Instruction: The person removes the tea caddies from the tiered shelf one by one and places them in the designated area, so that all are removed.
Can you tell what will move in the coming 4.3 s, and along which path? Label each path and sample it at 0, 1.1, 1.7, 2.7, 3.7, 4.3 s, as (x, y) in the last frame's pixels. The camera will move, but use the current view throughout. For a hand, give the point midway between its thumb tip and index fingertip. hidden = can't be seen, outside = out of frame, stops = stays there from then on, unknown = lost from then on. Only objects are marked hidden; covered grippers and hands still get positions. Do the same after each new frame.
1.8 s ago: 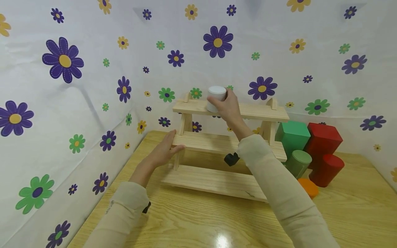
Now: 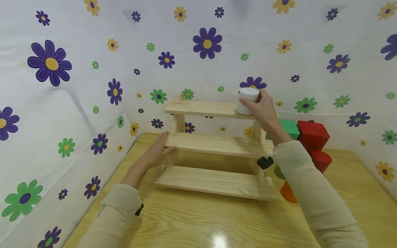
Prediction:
white cylindrical tea caddy: (247, 101) (284, 101) (310, 104) (334, 109) (334, 115) (336, 128)
right hand: (246, 96) (282, 95) (308, 97) (332, 102) (334, 107) (333, 119)

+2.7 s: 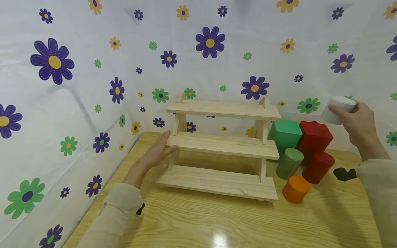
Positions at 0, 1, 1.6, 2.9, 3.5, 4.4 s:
white cylindrical tea caddy: (337, 110) (338, 116) (340, 129) (344, 162) (337, 176) (330, 191)
right hand: (336, 102) (338, 107) (337, 120) (338, 152) (329, 167) (324, 181)

